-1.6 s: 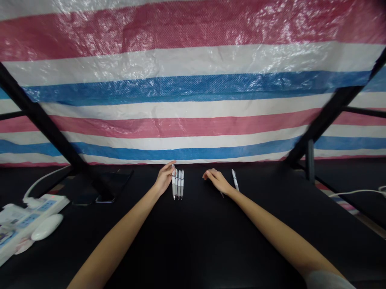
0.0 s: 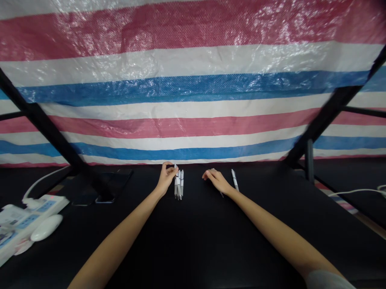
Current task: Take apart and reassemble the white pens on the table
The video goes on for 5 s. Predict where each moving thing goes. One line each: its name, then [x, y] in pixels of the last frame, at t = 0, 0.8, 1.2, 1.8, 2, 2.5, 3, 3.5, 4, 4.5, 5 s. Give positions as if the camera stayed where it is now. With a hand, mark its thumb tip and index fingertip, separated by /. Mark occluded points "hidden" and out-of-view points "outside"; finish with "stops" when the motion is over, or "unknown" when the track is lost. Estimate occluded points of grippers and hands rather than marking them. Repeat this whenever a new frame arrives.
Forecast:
white pen with gray grip: [178, 182] [183, 185] stops
white pen with gray grip: [221, 193] [221, 193] [221, 193] [214, 180] [209, 177] [199, 172] [196, 174] stops
left hand: [178, 168]/[174, 163] [186, 177]/[188, 173] [185, 178]/[189, 176] [186, 177]/[189, 175] [185, 177]/[188, 175] [186, 176]/[187, 170] [185, 174]/[185, 175] [185, 174]/[185, 175] [186, 174]/[186, 179] [186, 175]/[186, 177] [187, 176]/[187, 175]
right hand: [206, 170]/[203, 179] [205, 171]/[203, 180] [208, 172]/[213, 177] [214, 183]/[222, 188] [214, 180]/[218, 185] [205, 172]/[204, 177] [204, 174]/[204, 180] [205, 175]/[203, 177] stops

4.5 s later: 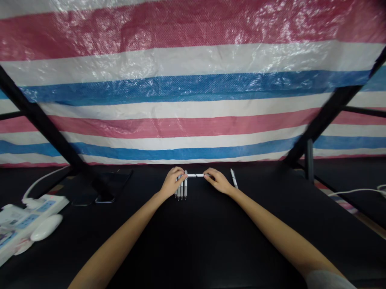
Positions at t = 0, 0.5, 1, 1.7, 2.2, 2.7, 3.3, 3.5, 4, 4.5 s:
white pen with gray grip: [195, 175] [195, 175] [195, 175] [194, 176] [193, 176] [189, 174] [185, 173] [185, 173] [185, 174] [190, 175]
left hand: [186, 175]/[186, 177] [187, 176]/[187, 175] [188, 177]/[188, 174] [188, 177]/[187, 175] [186, 175]/[186, 177] [179, 168]/[180, 174] [173, 168]/[176, 172] [173, 168]/[176, 172] [175, 168]/[177, 171] [180, 170]/[181, 176]

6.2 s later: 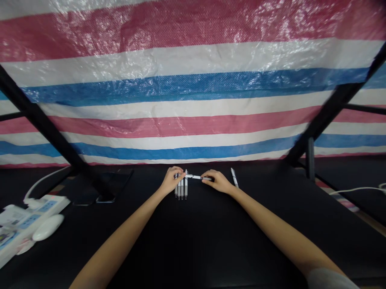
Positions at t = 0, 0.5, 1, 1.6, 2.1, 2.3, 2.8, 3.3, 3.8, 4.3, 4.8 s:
white pen with gray grip: [194, 177] [195, 177] [195, 176] [195, 176] [194, 175] [194, 175] [194, 175] [194, 175] [194, 175] [195, 176] [186, 176]
left hand: [184, 173]/[183, 176] [186, 175]/[186, 177] [186, 175]/[185, 176] [185, 175]/[184, 176] [184, 173]/[183, 175] [185, 174]/[184, 175] [184, 173]/[183, 175] [184, 173]/[183, 175] [184, 173]/[183, 175] [185, 174]/[184, 175] [175, 165]/[175, 167]
right hand: [202, 180]/[200, 178] [203, 178]/[200, 177] [203, 178]/[202, 175] [204, 174]/[205, 180] [204, 177]/[204, 176] [204, 174]/[205, 179] [203, 176]/[204, 177] [203, 178]/[204, 175] [204, 174]/[205, 180] stops

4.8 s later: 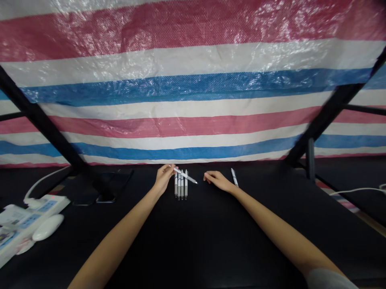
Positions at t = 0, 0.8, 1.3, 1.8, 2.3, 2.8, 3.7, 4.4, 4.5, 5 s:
white pen with gray grip: [186, 176] [174, 185] [174, 184] [175, 184] [172, 184] [172, 184] [172, 184] [179, 184] [181, 184] [187, 183]
left hand: [176, 165]/[175, 167] [174, 165]/[175, 165] [172, 163]/[171, 163] [173, 164]/[170, 168] [173, 164]/[171, 166] [173, 164]/[170, 168] [173, 164]/[170, 169] [179, 163]/[177, 165] [181, 163]/[179, 165] [189, 175]/[185, 163]

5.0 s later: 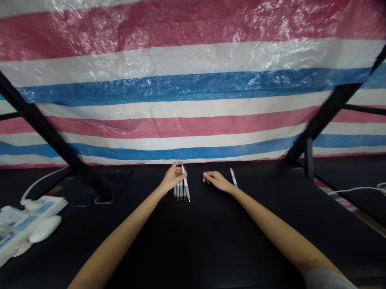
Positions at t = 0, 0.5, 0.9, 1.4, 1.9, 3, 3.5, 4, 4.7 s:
white pen with gray grip: [233, 180] [233, 180] [233, 180] [234, 182] [229, 180] [198, 178] [195, 173] stops
left hand: [188, 175]/[184, 164] [191, 181]/[193, 173] [193, 187]/[196, 177] [190, 187]/[192, 181] [188, 185]/[190, 180] [189, 179]/[191, 176] [184, 173]/[185, 175] [185, 174]/[184, 173] [184, 173]/[185, 177]
right hand: [203, 173]/[204, 183] [203, 173]/[204, 182] [206, 172]/[209, 179] [227, 180]/[240, 181] [227, 182]/[231, 182] [204, 180]/[201, 179] [207, 172]/[204, 172] [208, 172]/[206, 171] [208, 172]/[208, 172]

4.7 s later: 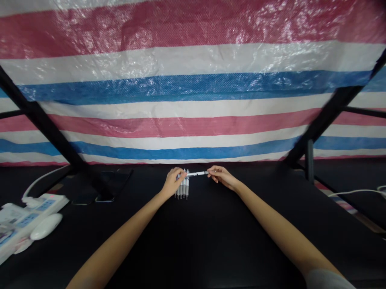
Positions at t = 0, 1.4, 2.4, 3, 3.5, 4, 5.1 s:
white pen with gray grip: [197, 173] [197, 173] [197, 172] [196, 173] [191, 173] [183, 171] [184, 171]
left hand: [185, 173]/[186, 177] [186, 174]/[185, 174] [185, 172]/[185, 175] [182, 170]/[181, 180] [177, 166]/[175, 178] [170, 163]/[168, 175] [172, 164]/[170, 174]

